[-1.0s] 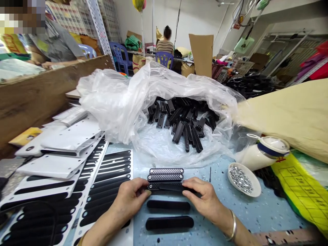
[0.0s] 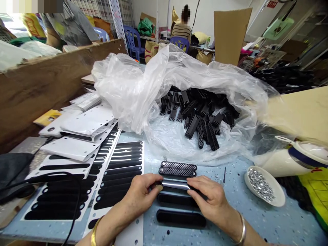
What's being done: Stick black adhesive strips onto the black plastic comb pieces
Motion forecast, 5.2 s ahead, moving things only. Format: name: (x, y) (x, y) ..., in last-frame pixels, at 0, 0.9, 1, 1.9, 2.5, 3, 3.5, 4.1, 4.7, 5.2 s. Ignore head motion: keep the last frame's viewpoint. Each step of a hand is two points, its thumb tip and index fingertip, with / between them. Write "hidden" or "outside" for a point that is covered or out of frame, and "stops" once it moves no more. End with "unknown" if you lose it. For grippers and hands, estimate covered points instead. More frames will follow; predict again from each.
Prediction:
black plastic comb piece: (177, 186) (177, 186) (177, 186) (177, 186) (177, 186) (177, 186) (181, 186) (181, 194) (181, 194) (191, 188)
black adhesive strip: (177, 184) (176, 185) (176, 185) (178, 185) (179, 185) (179, 185) (181, 185) (181, 193) (181, 193) (192, 186)
left hand: (160, 186)/(166, 182) (161, 186)/(166, 182) (161, 186)/(165, 182) (161, 186)/(166, 185) (160, 185)/(166, 184) (161, 184)/(166, 184) (160, 184)/(164, 179) (153, 188)/(161, 177) (158, 211)/(168, 211) (187, 187)/(193, 189)
right hand: (191, 189)/(185, 184) (190, 188)/(184, 185) (189, 188)/(184, 184) (189, 187)/(184, 183) (188, 188)/(184, 183) (188, 190)/(185, 182) (204, 181)/(198, 184) (210, 189)/(205, 186) (208, 192)/(203, 188) (203, 194)/(197, 184)

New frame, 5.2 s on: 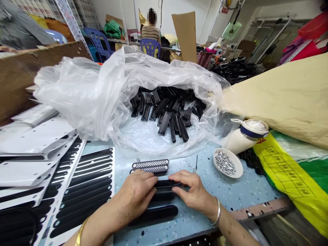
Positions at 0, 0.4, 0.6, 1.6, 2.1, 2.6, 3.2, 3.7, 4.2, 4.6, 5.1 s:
black plastic comb piece: (161, 184) (162, 185) (162, 185) (164, 187) (164, 186) (151, 190) stops
black adhesive strip: (161, 183) (162, 183) (162, 184) (164, 187) (164, 185) (151, 189) stops
black adhesive strip: hidden hidden hidden hidden hidden outside outside (77, 216) (117, 219) (137, 193) (166, 168)
white backing sheet of black strips: (85, 196) (85, 196) (85, 196) (85, 196) (85, 196) (85, 219) outside outside (70, 208) stops
left hand: (156, 185)/(162, 185) (157, 186)/(166, 187) (156, 186)/(165, 188) (155, 191)/(168, 187) (152, 192)/(165, 191) outside outside outside unknown
right hand: (174, 188)/(167, 179) (170, 187)/(165, 182) (171, 187)/(164, 182) (172, 187)/(165, 185) (176, 186)/(173, 184) outside outside (76, 232)/(78, 228) (117, 226)/(117, 213) (158, 193)/(149, 187) (171, 172)/(169, 172)

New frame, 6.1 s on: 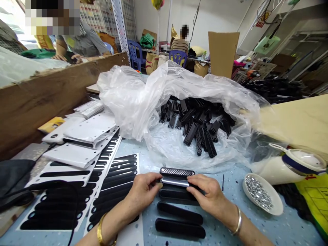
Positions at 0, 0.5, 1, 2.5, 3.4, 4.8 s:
black plastic comb piece: (176, 182) (176, 182) (176, 182) (176, 182) (177, 182) (179, 189)
black adhesive strip: (176, 182) (175, 183) (175, 182) (177, 182) (177, 182) (179, 188)
white backing sheet of black strips: (116, 196) (116, 196) (116, 196) (116, 196) (116, 196) (113, 232)
left hand: (160, 184)/(164, 179) (161, 183)/(165, 179) (161, 184)/(165, 179) (160, 182)/(166, 181) (161, 183)/(166, 183) outside
right hand: (189, 186)/(185, 183) (188, 187)/(184, 183) (187, 186)/(184, 185) (186, 185)/(182, 180) (191, 178)/(193, 187) outside

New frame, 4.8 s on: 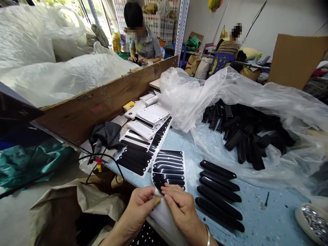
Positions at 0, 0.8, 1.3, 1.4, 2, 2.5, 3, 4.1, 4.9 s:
black adhesive strip: (165, 191) (201, 210) (227, 194) (224, 191) (234, 175) (229, 166) (218, 169) stops
white backing sheet of black strips: (169, 184) (169, 164) stops
left hand: (164, 198)/(163, 203) (192, 198)/(186, 203) (217, 182)/(209, 188) (216, 180)/(210, 185) (206, 169)/(206, 166) (203, 160)/(202, 155) (204, 163)/(206, 163) stops
right hand: (167, 196)/(159, 196) (204, 212)/(200, 207) (241, 215)/(236, 201) (245, 210)/(239, 197) (247, 185)/(240, 181) (244, 177)/(238, 170) (234, 176)/(228, 173) (230, 174)/(225, 174) (228, 172)/(223, 171)

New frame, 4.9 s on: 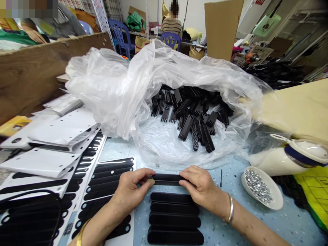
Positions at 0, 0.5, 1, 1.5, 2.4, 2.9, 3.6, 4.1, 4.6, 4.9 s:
black plastic comb piece: (175, 237) (175, 237) (175, 237) (175, 237) (175, 237) (173, 228) (170, 231) (172, 231) (172, 239) (171, 240)
black plastic comb piece: (175, 221) (175, 221) (175, 221) (175, 221) (175, 221) (172, 213) (171, 218) (173, 217) (172, 224) (172, 226)
black plastic comb piece: (175, 208) (175, 208) (175, 208) (175, 208) (175, 208) (175, 209) (177, 211) (175, 209) (174, 217) (174, 216)
black plastic comb piece: (173, 198) (173, 198) (173, 198) (173, 198) (173, 198) (176, 203) (174, 199) (174, 197) (175, 208) (176, 206)
black plastic comb piece: (168, 180) (168, 180) (169, 179) (172, 179) (178, 189) (175, 187) (172, 187) (174, 185) (174, 193) (174, 193)
black adhesive strip: (175, 208) (175, 208) (175, 208) (175, 208) (175, 208) (175, 209) (177, 212) (176, 209) (175, 218) (175, 216)
black adhesive strip: (173, 197) (173, 197) (173, 197) (173, 197) (173, 197) (177, 203) (174, 200) (175, 198) (176, 211) (178, 208)
black adhesive strip: (168, 178) (168, 178) (169, 178) (172, 177) (178, 188) (175, 186) (172, 186) (175, 185) (175, 194) (176, 194)
left hand: (152, 179)/(156, 174) (151, 179)/(157, 176) (152, 179)/(157, 176) (156, 176)/(157, 170) (173, 213)/(180, 191) (159, 221)/(165, 180) (145, 225)/(157, 180) (145, 226)/(160, 180) (143, 227)/(162, 185) (146, 227)/(163, 184)
right hand: (181, 179)/(176, 178) (181, 180)/(176, 179) (181, 180)/(176, 177) (197, 170)/(195, 179) (187, 198)/(178, 184) (194, 204)/(192, 182) (190, 210)/(192, 182) (203, 211)/(196, 210) outside/(195, 203) outside/(193, 202)

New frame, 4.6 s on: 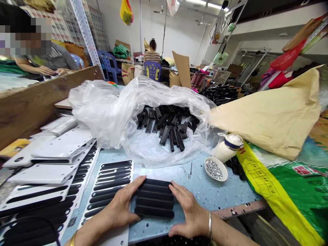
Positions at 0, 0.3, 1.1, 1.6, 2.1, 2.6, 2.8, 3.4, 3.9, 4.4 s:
black plastic comb piece: (154, 213) (153, 213) (146, 178) (143, 173) (145, 173) (148, 170) (150, 170) (155, 177) stops
black plastic comb piece: (155, 204) (154, 205) (156, 183) (155, 181) (154, 183) stops
black plastic comb piece: (155, 189) (156, 190) (155, 199) stops
black plastic comb piece: (156, 183) (157, 183) (155, 212) (154, 219) (154, 219) (154, 219) (154, 219) (154, 219) (157, 218) (155, 208)
left hand: (133, 211)/(146, 176) (136, 210)/(146, 174) (135, 179)/(140, 203) (135, 185)/(132, 193) (132, 180)/(140, 177) (137, 175)/(143, 177) (139, 176)/(145, 178) (143, 173)/(142, 177) (133, 229)/(137, 213) (134, 218)/(135, 218)
right hand: (170, 233)/(170, 185) (172, 219)/(169, 185) (170, 178)/(174, 201) (171, 187)/(178, 197) (171, 185)/(165, 179) (166, 176)/(164, 175) (165, 170)/(161, 163) (169, 177)/(167, 175) (170, 222)/(172, 215) (171, 208)/(172, 203)

